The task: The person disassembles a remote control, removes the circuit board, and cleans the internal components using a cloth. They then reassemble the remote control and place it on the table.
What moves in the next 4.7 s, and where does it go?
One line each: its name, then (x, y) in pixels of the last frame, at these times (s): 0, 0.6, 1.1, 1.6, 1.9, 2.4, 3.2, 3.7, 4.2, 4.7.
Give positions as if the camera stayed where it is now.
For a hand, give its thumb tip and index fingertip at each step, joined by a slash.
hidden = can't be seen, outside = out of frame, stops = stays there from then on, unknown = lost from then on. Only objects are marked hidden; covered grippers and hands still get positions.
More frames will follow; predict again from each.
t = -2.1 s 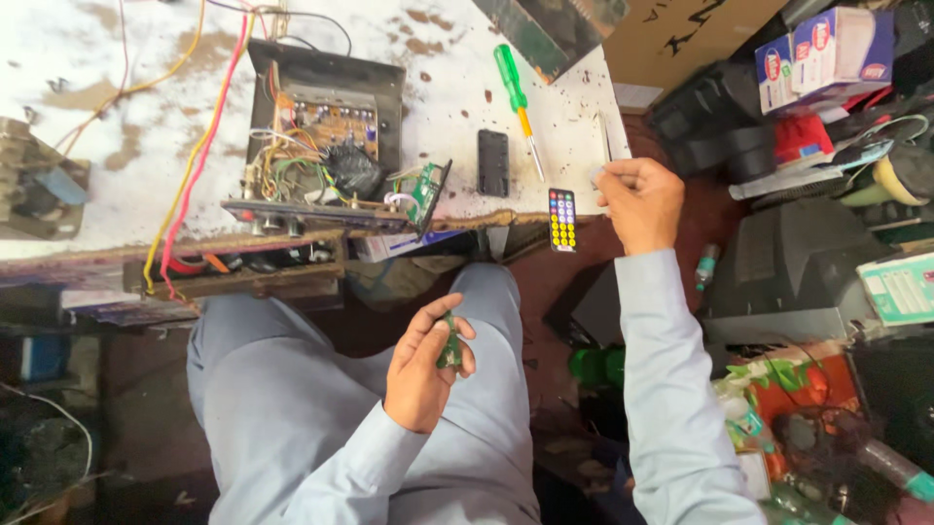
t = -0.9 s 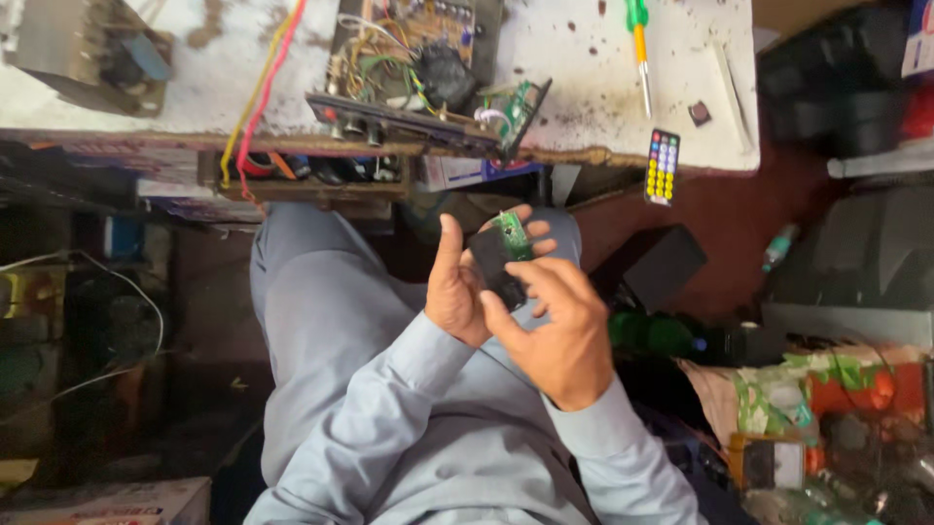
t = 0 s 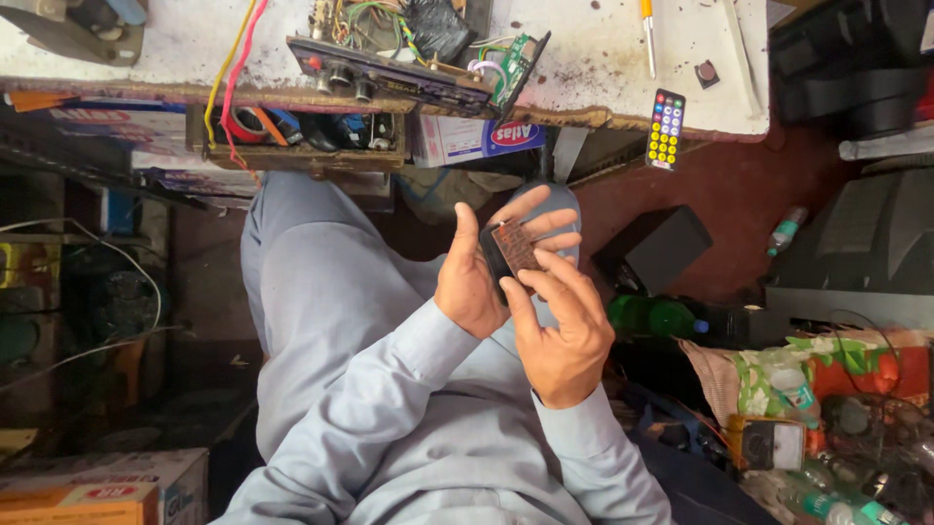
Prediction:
small green and brown circuit board: (515, 248) (508, 255) stops
left hand: (452, 201)/(544, 189) (457, 210)/(544, 200) (459, 210)/(543, 208) (460, 210)/(540, 205) (452, 212)/(542, 208) (466, 211)/(547, 209) (461, 217)/(535, 217) (476, 232)/(530, 233) (481, 234)/(532, 238) (483, 234)/(535, 238)
right hand: (509, 281)/(528, 271) (501, 289)/(520, 276) (502, 289)/(521, 277) (497, 294)/(511, 275) (502, 295)/(513, 276) (502, 309)/(510, 283) (509, 302)/(510, 281) (510, 294)/(511, 274) (510, 296)/(516, 270) (509, 303)/(512, 277)

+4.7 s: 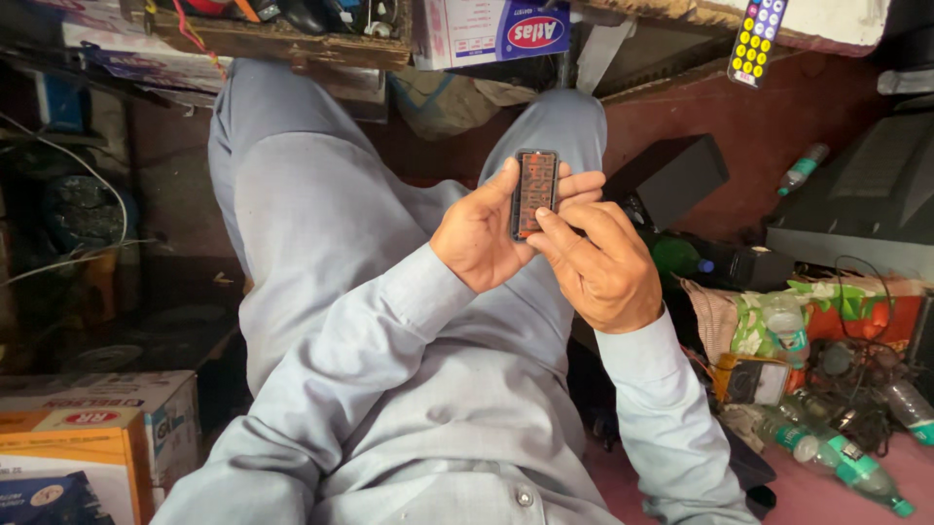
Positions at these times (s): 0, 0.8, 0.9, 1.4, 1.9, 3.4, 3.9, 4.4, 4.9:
small green and brown circuit board: (537, 193) (531, 191) (529, 192) (538, 190) (516, 164) (561, 162) (608, 163) (640, 182) (634, 184)
black remote control casing: (536, 195) (531, 195) (528, 196) (538, 193) (519, 168) (560, 166) (608, 165) (640, 184) (633, 186)
left hand: (506, 157)/(567, 165) (530, 207)/(556, 171) (527, 205)/(553, 169) (541, 198)/(565, 159) (528, 175)/(527, 183) (554, 212)/(556, 182) (575, 197)/(584, 168) (592, 212)/(602, 185) (581, 204)/(598, 189)
right hand: (533, 242)/(542, 212) (536, 239)/(538, 217) (549, 232)/(551, 206) (567, 245)/(558, 228) (546, 206)/(551, 197) (572, 202)/(566, 204) (611, 198)/(612, 181) (646, 181)/(644, 175) (634, 185)/(633, 182)

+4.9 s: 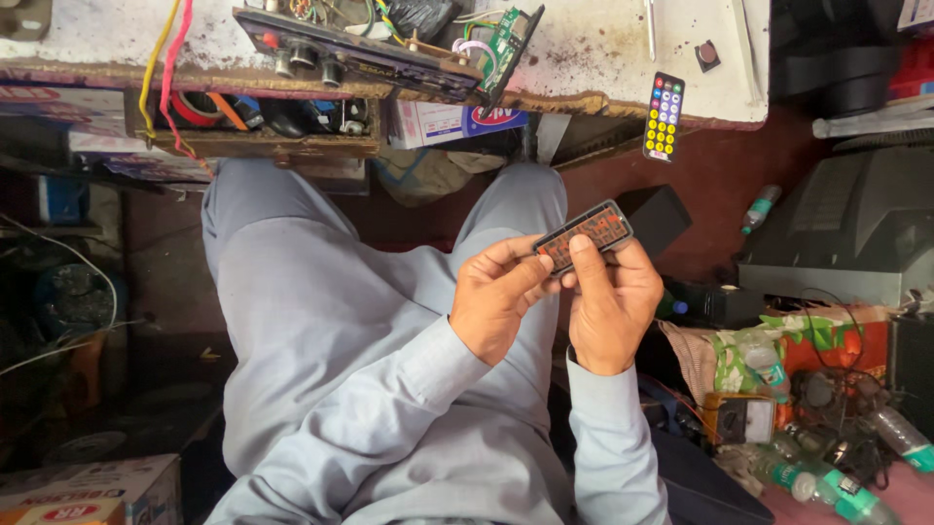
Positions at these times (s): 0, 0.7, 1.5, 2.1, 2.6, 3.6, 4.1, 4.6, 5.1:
small green and brown circuit board: (582, 239) (586, 242) (567, 246) (541, 257) (530, 257) (485, 206) hidden hidden hidden
black remote control casing: (582, 241) (586, 244) (567, 248) (540, 259) (529, 260) (490, 208) (474, 218) (475, 235) (480, 233)
small coin battery holder: (706, 55) (706, 55) (706, 55) (706, 55) (706, 55) (719, 72) (513, 289) (494, 287) (500, 288)
left hand: (541, 259)/(555, 244) (544, 265)/(558, 247) (537, 269)/(540, 261) (518, 278)/(514, 275) (528, 273)/(533, 233) (480, 208)/(493, 184) (453, 217)/(505, 177) (451, 234)/(486, 210) (454, 231)/(489, 208)
right hand: (581, 241)/(580, 238) (584, 243)/(582, 243) (565, 250)/(562, 251) (561, 245)/(549, 245) (547, 247)/(534, 249) (714, 76)/(726, 59) (521, 295)/(530, 278) (495, 303)/(512, 285) (502, 306)/(524, 290)

